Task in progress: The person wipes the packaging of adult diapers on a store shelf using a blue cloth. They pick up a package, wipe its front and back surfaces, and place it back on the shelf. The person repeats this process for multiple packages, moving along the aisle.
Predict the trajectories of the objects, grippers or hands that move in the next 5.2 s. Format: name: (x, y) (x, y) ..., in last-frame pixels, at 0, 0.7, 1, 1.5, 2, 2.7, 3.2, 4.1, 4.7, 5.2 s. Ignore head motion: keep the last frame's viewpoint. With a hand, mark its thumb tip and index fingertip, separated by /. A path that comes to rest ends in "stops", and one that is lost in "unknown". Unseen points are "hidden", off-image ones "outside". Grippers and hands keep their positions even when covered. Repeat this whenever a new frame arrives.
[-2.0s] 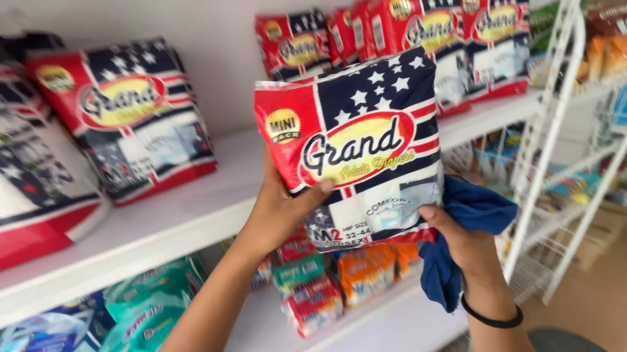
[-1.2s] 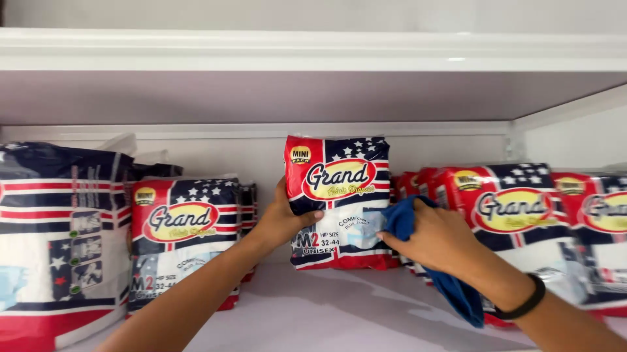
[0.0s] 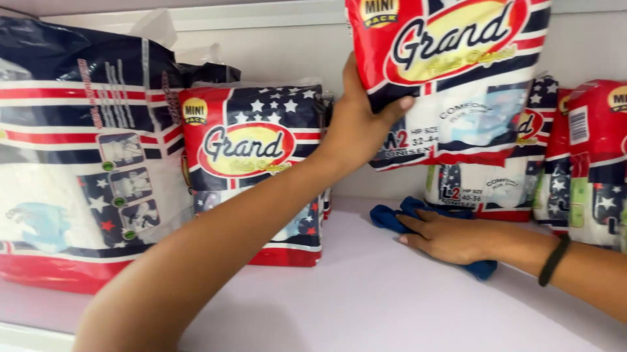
blue cloth: (411, 217) (356, 236) (399, 287) (544, 217) (549, 211) (558, 204) (557, 198) (530, 206) (420, 260) (335, 249)
Grand M2 mini diaper pack: (446, 73) (421, 135) (395, 151) (382, 155) (373, 157) (369, 153) (363, 148) (368, 154) (374, 140) (374, 140)
Grand M2 mini diaper pack: (253, 166) (253, 166) (253, 166) (253, 166) (253, 166) (253, 166) (253, 166) (253, 166) (253, 166) (189, 165)
Grand L2 mini diaper pack: (500, 176) (500, 176) (500, 176) (500, 176) (471, 143) (466, 140) (468, 136) (460, 147) (477, 133) (477, 133)
left hand: (405, 104)/(360, 48) (389, 152)/(369, 95) (376, 161)/(358, 107) (369, 161)/(344, 111) (386, 226)/(404, 221) (368, 220)/(387, 215) (371, 188)/(386, 177) (361, 219)/(375, 205) (270, 202)/(269, 138) (222, 235)/(213, 173)
right hand: (403, 236)/(400, 217) (370, 264)/(350, 245) outside/(419, 341) (502, 199)/(474, 167) (484, 209)/(466, 188) (497, 202)/(472, 180) (484, 198)/(467, 186) (469, 214)/(460, 214) (398, 221)/(398, 220) (280, 204)/(307, 174)

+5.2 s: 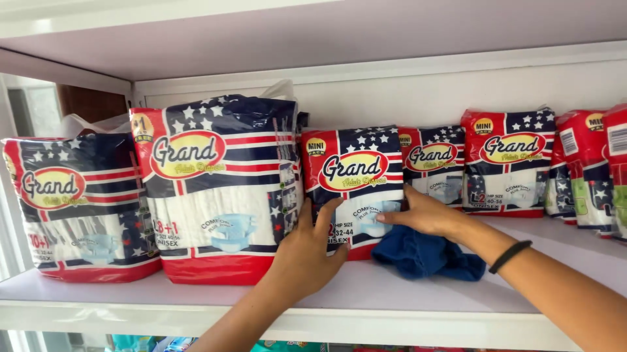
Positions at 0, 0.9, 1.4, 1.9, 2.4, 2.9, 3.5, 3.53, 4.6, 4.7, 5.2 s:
blue cloth: (426, 254) outside outside outside outside outside outside outside outside outside outside
Grand M2 mini diaper pack: (353, 191) (523, 308) outside (473, 345) outside outside outside outside outside outside outside
left hand: (343, 247)/(337, 197) outside/(451, 321) outside outside outside outside outside outside outside outside outside
right hand: (379, 220)/(386, 196) outside outside outside outside outside outside outside outside outside outside

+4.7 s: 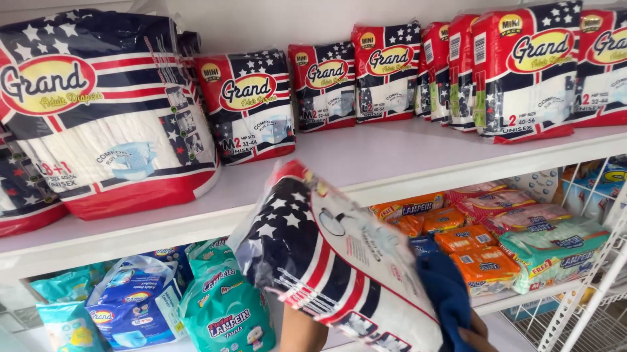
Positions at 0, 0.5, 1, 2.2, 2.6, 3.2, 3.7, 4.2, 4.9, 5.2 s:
blue cloth: (443, 288) (405, 285) (402, 221) (419, 253) (372, 240) (353, 306) (386, 334) (452, 266) (446, 280) (460, 283)
Grand M2 mini diaper pack: (338, 264) (389, 220) (377, 275) (363, 250) (378, 251) (406, 254) (363, 233) (349, 261) (356, 236) (388, 208)
left hand: (320, 276)/(328, 243) (357, 265)/(356, 235) (373, 310)/(366, 270) (350, 293)/(340, 262) unknown
right hand: (460, 332)/(449, 303) (369, 328)/(367, 295) (392, 229)/(385, 183) (393, 250)/(408, 210) (341, 271)/(332, 219) (345, 340)/(328, 328) outside/(361, 336) (450, 248)/(431, 221) (426, 284)/(448, 254) unknown

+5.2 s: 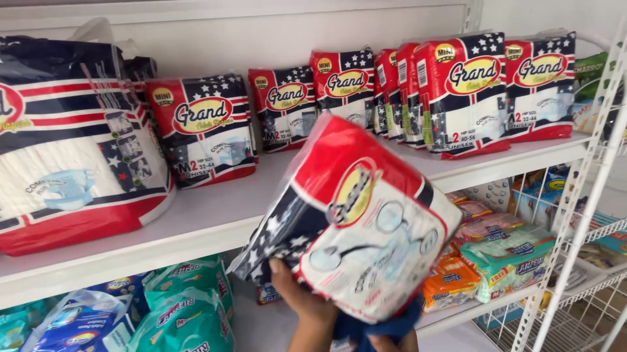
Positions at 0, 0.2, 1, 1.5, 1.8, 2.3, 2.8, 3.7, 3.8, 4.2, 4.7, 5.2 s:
blue cloth: (425, 291) (434, 293) (378, 68) (343, 119) (342, 151) (316, 163) (310, 154) (243, 161) (249, 167) (403, 248) outside outside
Grand M2 mini diaper pack: (353, 220) (336, 170) (296, 28) (280, 88) (280, 105) (286, 102) (312, 136) stops
Grand M2 mini diaper pack: (202, 129) (202, 129) (202, 129) (202, 129) (202, 129) (202, 129) (193, 96) (154, 97) (154, 92) (376, 114) (528, 339) (514, 349)
left hand: (272, 264)/(297, 240) (299, 233)/(300, 212) (267, 97)/(232, 65) (265, 121)/(236, 111) (257, 140)/(245, 145) (266, 169)/(266, 164) (170, 138)/(153, 133) (254, 200)/(227, 172) (264, 205)/(241, 176) (388, 304)/(378, 251) outside/(418, 291) outside

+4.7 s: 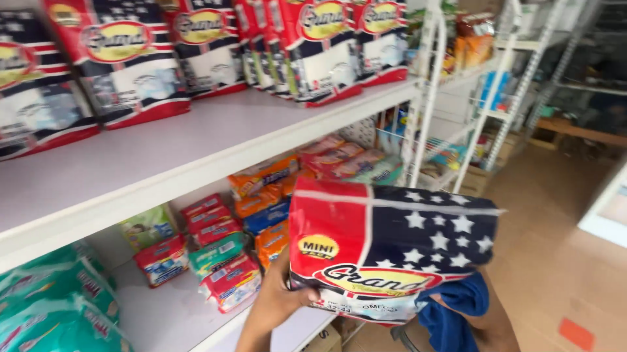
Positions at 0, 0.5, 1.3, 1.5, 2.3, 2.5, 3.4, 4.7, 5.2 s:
blue cloth: (454, 311) (471, 325) (420, 336) (434, 347) (412, 345) (397, 327) (412, 326) (437, 303) (470, 306)
Grand M2 mini diaper pack: (390, 252) (383, 262) (395, 278) (395, 292) (416, 305) (408, 295) (402, 296) (420, 339) (419, 332)
left hand: (325, 298)/(314, 241) (363, 297)/(352, 280) (379, 327)/(368, 304) (380, 329)/(366, 309) (390, 340)/(384, 327) (380, 331)/(374, 317) (389, 334)/(379, 318) outside/(396, 344) outside/(397, 334)
right hand: (437, 301)/(445, 253) (476, 301)/(514, 290) (395, 337)/(399, 313) (444, 321)/(459, 302) (409, 316)/(428, 307) (381, 335)/(392, 307) (417, 333)/(408, 306) (434, 304)/(436, 283) (471, 303)/(477, 283)

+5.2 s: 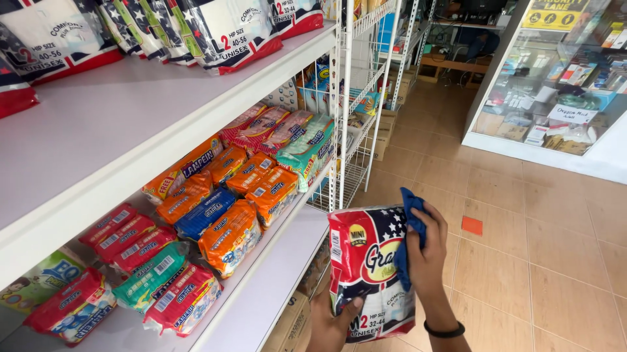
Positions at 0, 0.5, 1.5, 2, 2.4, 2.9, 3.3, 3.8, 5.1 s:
blue cloth: (409, 235) (370, 291) (454, 311) (443, 267) (369, 294) (366, 293) (424, 292) (462, 289) (355, 276)
Grand M2 mini diaper pack: (372, 272) (356, 238) (391, 274) (370, 273) (402, 276) (401, 275) (383, 288) (393, 267) hidden
left hand: (363, 298)/(354, 280) (334, 276)/(336, 266) (344, 275)/(313, 225) (358, 285)/(333, 257) (361, 299)/(351, 277) (357, 299)/(350, 277) (383, 316)/(377, 283) (359, 310)/(331, 248) unknown
right hand: (409, 232)/(411, 213) (353, 322)/(348, 305) (432, 302)/(438, 273) (419, 277)/(441, 257) (359, 308)/(360, 280) (350, 302)/(354, 286) (444, 264)/(425, 257) (460, 291)/(448, 266) (336, 300)/(333, 275)

